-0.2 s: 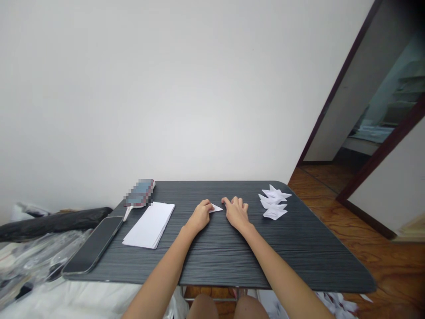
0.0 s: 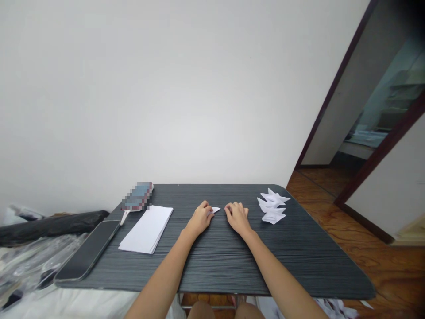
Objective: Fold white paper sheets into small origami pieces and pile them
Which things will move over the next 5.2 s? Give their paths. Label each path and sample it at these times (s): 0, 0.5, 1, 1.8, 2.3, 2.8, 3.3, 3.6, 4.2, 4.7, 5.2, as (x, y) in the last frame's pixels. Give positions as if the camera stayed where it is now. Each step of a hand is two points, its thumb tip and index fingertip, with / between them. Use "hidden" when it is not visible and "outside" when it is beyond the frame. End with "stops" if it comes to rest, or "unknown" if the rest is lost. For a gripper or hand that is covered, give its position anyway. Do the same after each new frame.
left hand: (214, 214)/(214, 214) (216, 210)/(218, 210) (215, 206)/(217, 202) (222, 213)/(221, 218) (224, 215)/(223, 222) (219, 209)/(219, 212) (217, 209)/(218, 206) (212, 205)/(218, 200) (219, 216)/(219, 206) (217, 211)/(218, 206) (217, 209)/(218, 205)
right hand: (226, 208)/(225, 211) (219, 210)/(220, 215) (221, 205)/(217, 201) (220, 208)/(219, 205) (221, 205)/(220, 210) (220, 206)/(218, 207) (220, 207)/(217, 206) (223, 203)/(221, 202) (224, 214)/(222, 210) stops

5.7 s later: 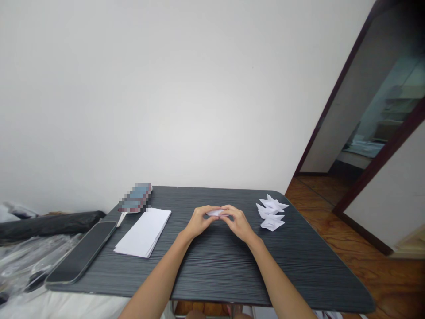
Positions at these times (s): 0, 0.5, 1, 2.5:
left hand: (218, 217)/(221, 209) (217, 213)/(218, 204) (219, 216)/(219, 213) (211, 213)/(215, 215)
right hand: (222, 216)/(219, 217) (222, 214)/(222, 206) (219, 216)/(219, 215) (224, 219)/(218, 215)

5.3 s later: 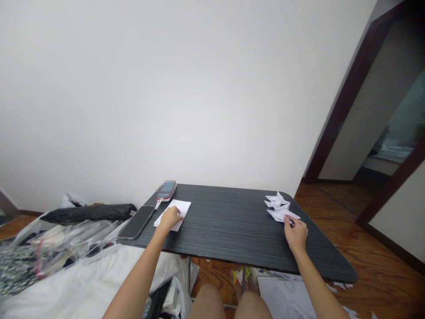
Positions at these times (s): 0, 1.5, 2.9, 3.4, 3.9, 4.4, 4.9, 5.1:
white paper sheet: (175, 212) (176, 207) (205, 220) (206, 220) (204, 215) (156, 189) (185, 198) (210, 199)
white paper sheet: hidden hidden (208, 225) (209, 225) (216, 214) (177, 216) (172, 217) (172, 217)
left hand: (182, 218)/(179, 213) (184, 195)/(183, 199) (215, 208)/(216, 209) (217, 211)/(215, 210) (202, 203)/(201, 207) (139, 182)/(137, 190) (177, 184)/(173, 189) (199, 185)/(196, 189)
right hand: (286, 218)/(286, 216) (286, 218)/(286, 214) (218, 211)/(215, 210) (218, 212)/(215, 210) (223, 208)/(222, 209) (192, 206)/(190, 207) (206, 192)/(199, 200) (220, 195)/(216, 199)

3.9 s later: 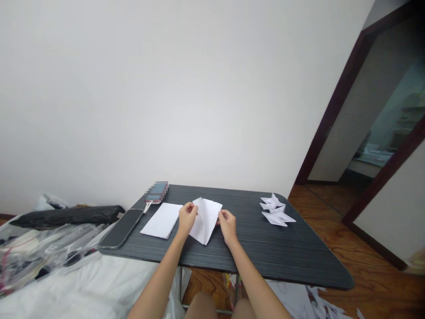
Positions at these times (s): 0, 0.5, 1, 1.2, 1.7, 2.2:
white paper sheet: (198, 221) (144, 192) (179, 203) (206, 203) (226, 205) (225, 211)
white paper sheet: (211, 219) (168, 220) (163, 221) stops
left hand: (196, 207)/(195, 211) (123, 185)/(121, 193) (168, 186)/(164, 192) (193, 187)/(190, 192) (217, 201)/(219, 205) (215, 204)/(217, 204)
right hand: (219, 212)/(217, 213) (185, 209)/(182, 211) (200, 194)/(192, 203) (216, 199)/(211, 202) (234, 205)/(229, 204) (235, 207)/(233, 206)

